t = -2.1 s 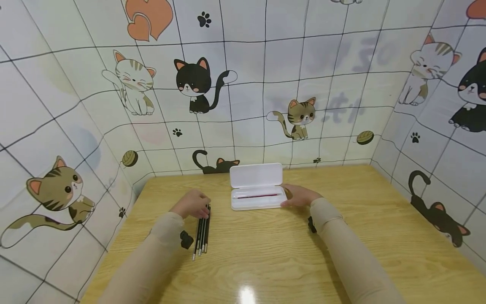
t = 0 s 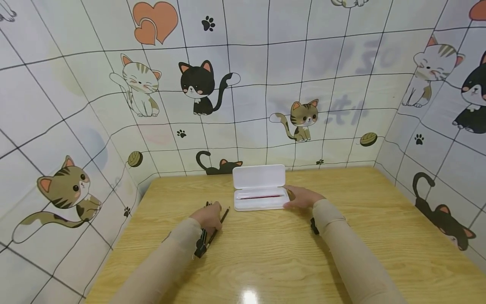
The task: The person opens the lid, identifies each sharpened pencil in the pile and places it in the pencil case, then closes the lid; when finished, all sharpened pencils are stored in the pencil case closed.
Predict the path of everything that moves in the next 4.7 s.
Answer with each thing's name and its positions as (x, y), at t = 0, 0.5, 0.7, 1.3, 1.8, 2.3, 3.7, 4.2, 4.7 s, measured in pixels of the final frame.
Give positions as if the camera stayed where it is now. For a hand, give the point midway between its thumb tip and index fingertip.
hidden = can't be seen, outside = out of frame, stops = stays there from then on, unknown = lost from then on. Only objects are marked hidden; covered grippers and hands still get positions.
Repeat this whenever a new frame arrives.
black sharpened pencil: (217, 229) (216, 226) (216, 223) (217, 210) (218, 204) (221, 195) (239, 179) (243, 178) (246, 178)
left hand: (224, 219) (225, 218) (225, 214) (227, 204) (227, 194) (229, 186) (244, 173) (248, 172) (252, 172)

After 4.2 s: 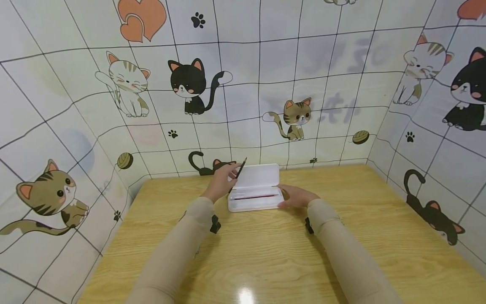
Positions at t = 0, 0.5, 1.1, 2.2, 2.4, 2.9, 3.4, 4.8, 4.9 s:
black sharpened pencil: (237, 178) (240, 179) (242, 181) (252, 190) stops
left hand: (242, 172) (246, 172) (248, 175) (257, 191) (257, 193) (257, 193) (254, 190) (209, 195) (208, 196)

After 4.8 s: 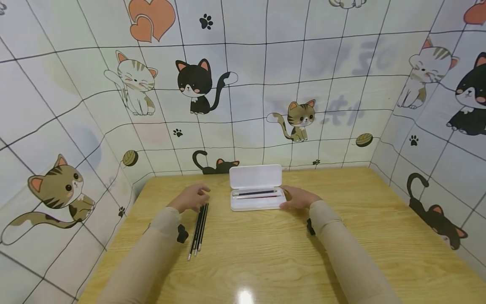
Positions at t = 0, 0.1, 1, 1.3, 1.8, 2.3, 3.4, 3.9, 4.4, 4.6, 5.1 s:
dark striped sharpened pencil: (204, 227) (204, 227) (204, 227) (205, 227) (210, 227) (212, 228) (213, 225) (213, 217) (213, 208) (215, 203) (217, 195)
left hand: (212, 194) (212, 194) (210, 203) (212, 203) (219, 207) (221, 217) (221, 217) (223, 209) (223, 201) (224, 195) (224, 186)

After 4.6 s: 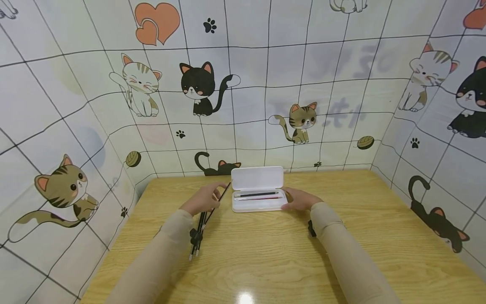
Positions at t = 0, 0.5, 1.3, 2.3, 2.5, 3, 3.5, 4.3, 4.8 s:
dark striped sharpened pencil: (217, 203) (219, 196) (225, 184) (236, 173) (238, 173) (240, 175) (243, 177) (259, 188) (260, 192)
left hand: (226, 196) (226, 187) (232, 178) (241, 170) (242, 170) (244, 171) (247, 175) (262, 191) (262, 192)

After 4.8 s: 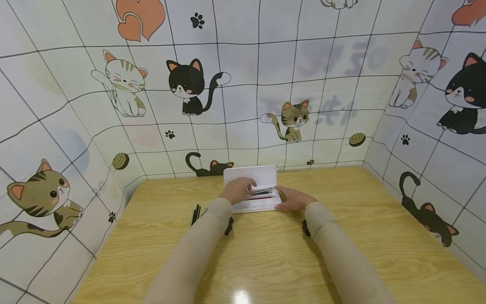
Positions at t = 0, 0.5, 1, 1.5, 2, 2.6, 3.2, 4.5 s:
white plastic pencil case: (255, 189) (255, 189) (251, 189) (252, 192) (252, 194) (252, 195) (253, 197) (253, 199)
left hand: (256, 192) (245, 179) (234, 172) (233, 174) (233, 179) (233, 185) (235, 189) (235, 193)
right hand: (277, 197) (277, 198) (277, 197) (278, 197) (277, 196) (283, 183) (279, 181) (279, 190)

